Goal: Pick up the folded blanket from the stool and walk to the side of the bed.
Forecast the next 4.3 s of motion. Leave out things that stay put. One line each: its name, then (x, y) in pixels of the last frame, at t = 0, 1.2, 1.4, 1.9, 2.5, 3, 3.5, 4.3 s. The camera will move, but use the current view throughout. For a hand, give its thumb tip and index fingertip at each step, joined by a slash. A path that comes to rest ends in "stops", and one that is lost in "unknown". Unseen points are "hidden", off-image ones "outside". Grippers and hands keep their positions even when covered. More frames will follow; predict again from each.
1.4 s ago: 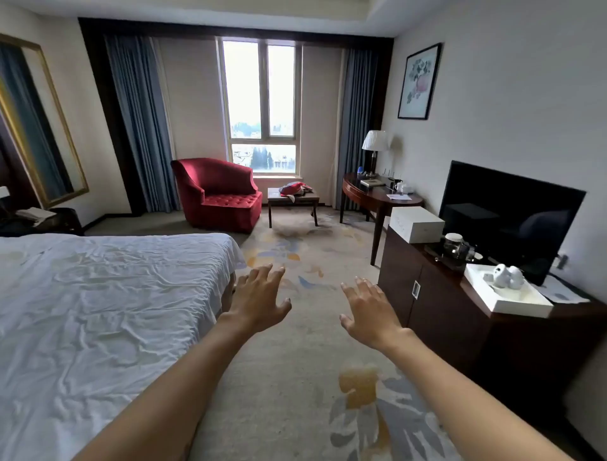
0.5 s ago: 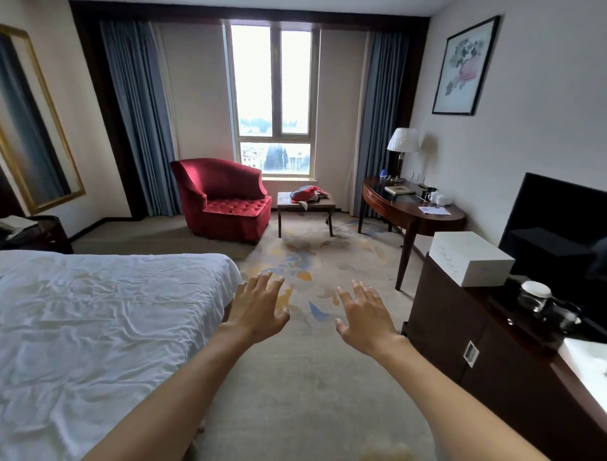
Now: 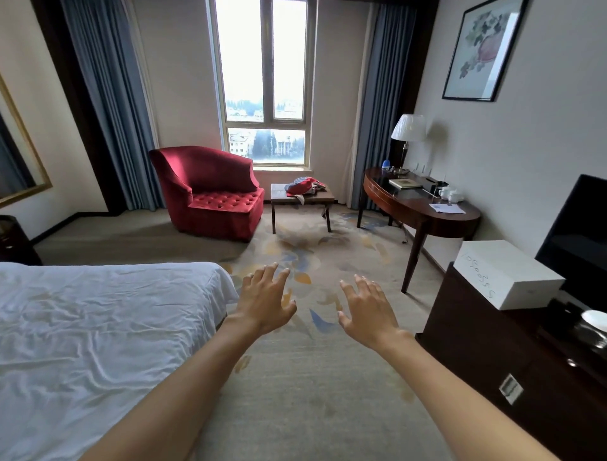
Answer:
left hand: (296, 298)/(288, 264) (289, 192)/(284, 179) (290, 182)/(286, 170) (301, 175)/(298, 165) (307, 165)/(304, 158) (306, 156)/(304, 150) (306, 154)/(304, 150) (301, 151)/(298, 151)
right hand: (336, 310)/(342, 276) (305, 198)/(306, 185) (305, 188)/(307, 176) (312, 178)/(314, 168) (315, 170)/(315, 162) (313, 159)/(314, 153) (313, 156)/(314, 150) (308, 155)/(307, 151)

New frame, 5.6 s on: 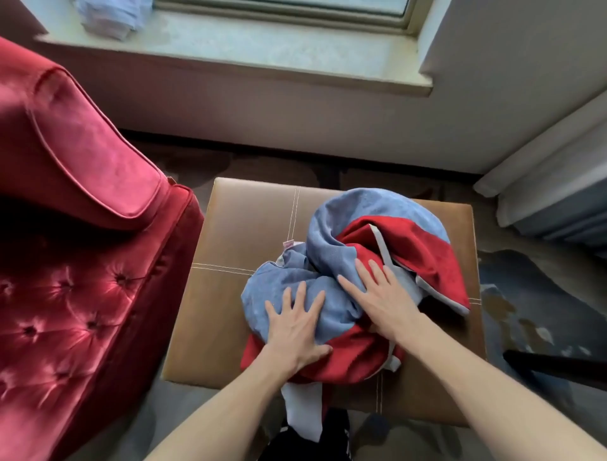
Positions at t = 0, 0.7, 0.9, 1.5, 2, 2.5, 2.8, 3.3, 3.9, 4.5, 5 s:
blue-grey and red blanket: (351, 280) (349, 283) (346, 285) (269, 299) outside hidden hidden hidden hidden hidden hidden
left hand: (331, 346)/(322, 289) (310, 327)/(313, 314) (303, 326)/(308, 309) (218, 333)/(227, 298) unknown
right hand: (383, 331)/(354, 289) (354, 312)/(344, 299) (353, 315)/(342, 300) (301, 300)/(286, 281) outside unknown

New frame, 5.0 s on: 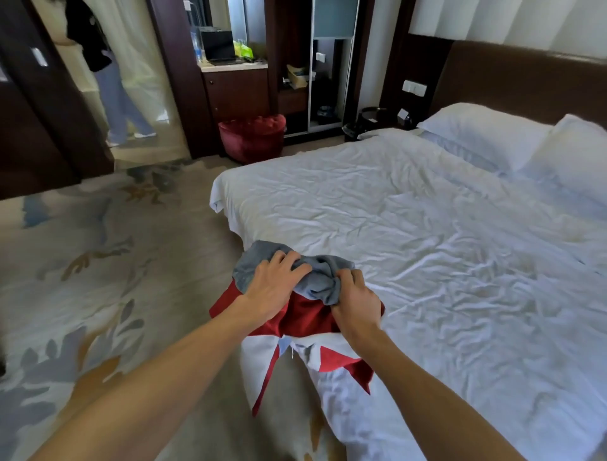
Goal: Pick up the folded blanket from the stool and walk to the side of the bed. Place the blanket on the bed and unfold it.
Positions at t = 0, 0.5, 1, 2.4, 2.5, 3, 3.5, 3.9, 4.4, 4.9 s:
blue-grey and red blanket: (303, 309) (302, 220) (329, 202) (366, 210) (366, 215) (361, 235) (362, 227) (360, 231) (349, 212) (343, 219)
left hand: (283, 290)/(298, 275) (291, 205)/(307, 196) (324, 188)/(339, 182) (346, 203)/(359, 205) (341, 208)/(354, 210) (327, 233)/(343, 232) (337, 208)/(341, 209) (335, 211)/(339, 206) (321, 187)/(319, 190) (304, 196)/(304, 196)
right hand: (338, 294)/(342, 285) (331, 224)/(334, 210) (353, 207)/(357, 195) (361, 224)/(365, 217) (356, 230)/(361, 223) (343, 242)/(354, 238) (347, 211)/(351, 212) (349, 217)/(350, 218) (326, 196)/(323, 197) (310, 191)/(309, 191)

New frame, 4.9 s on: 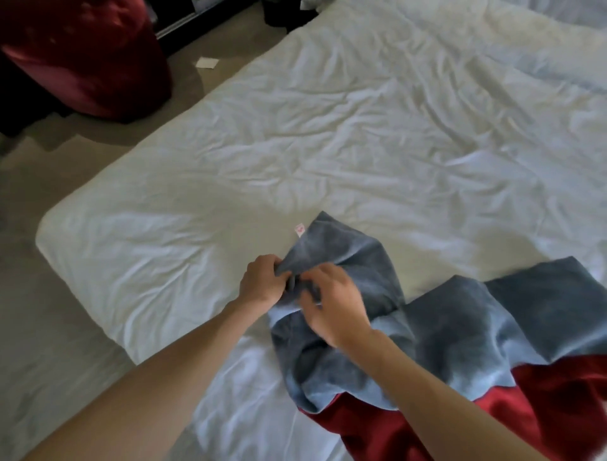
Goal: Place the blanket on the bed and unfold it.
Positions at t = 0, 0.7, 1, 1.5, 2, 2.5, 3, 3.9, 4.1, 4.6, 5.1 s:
blue-grey and red blanket: (436, 352) (354, 339) (310, 313) (313, 313) (315, 320) (309, 314) (297, 292) (272, 267) (263, 259) (238, 242) (219, 227)
left hand: (285, 274)/(284, 279) (186, 258)/(188, 262) (137, 256)/(136, 264) (167, 249)/(173, 227) (226, 231)/(232, 206) (215, 204)/(220, 183) (147, 185)/(148, 187) (131, 184)/(127, 191) (115, 186)/(109, 193) (84, 180)/(74, 182) (70, 164)/(62, 167)
right hand: (307, 288)/(302, 280) (319, 259)/(319, 263) (260, 211)/(256, 215) (264, 223)/(276, 214) (291, 235)/(292, 238) (278, 201)/(272, 202) (269, 204)/(266, 200) (223, 163)/(225, 167) (203, 150)/(204, 155) (158, 128)/(166, 134) (147, 116)/(148, 119)

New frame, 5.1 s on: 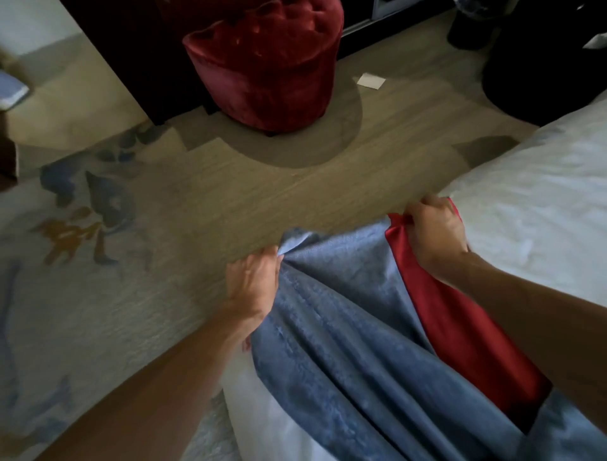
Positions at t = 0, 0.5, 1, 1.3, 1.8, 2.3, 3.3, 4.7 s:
blue-grey and red blanket: (408, 356) (403, 361) (448, 421) (448, 421) outside outside outside outside
left hand: (279, 261)/(270, 266) (304, 270)/(285, 247) (399, 327)/(388, 277) (542, 441)/(532, 383) outside outside unknown
right hand: (416, 218)/(411, 220) (399, 238)/(405, 214) (467, 322)/(480, 288) (594, 444)/outside outside outside unknown

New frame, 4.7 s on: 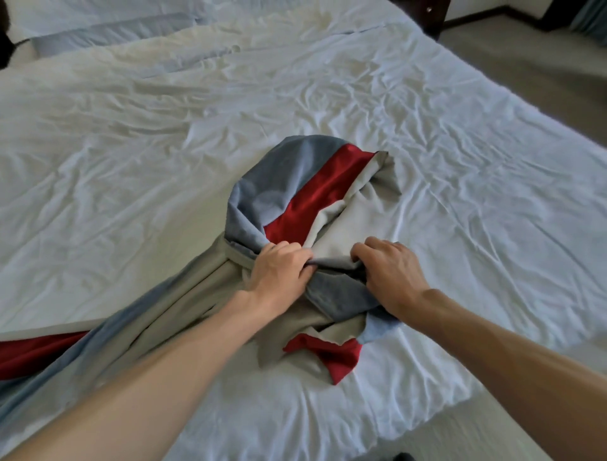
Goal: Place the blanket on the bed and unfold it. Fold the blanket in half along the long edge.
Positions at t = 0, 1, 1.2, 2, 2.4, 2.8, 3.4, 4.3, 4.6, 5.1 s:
blue-grey and red blanket: (280, 266) (390, 229) (408, 215) (482, 196) (486, 187) (474, 210) (239, 274) stops
left hand: (311, 264)/(306, 268) (591, 179)/(586, 185) outside outside outside outside outside/(601, 141) (413, 283)/(375, 273) (326, 309)/(294, 299) (230, 281)/(212, 274)
right hand: (372, 265)/(359, 261) outside outside outside outside outside outside (443, 245)/(412, 228) (360, 268)/(331, 251) (270, 266)/(250, 252)

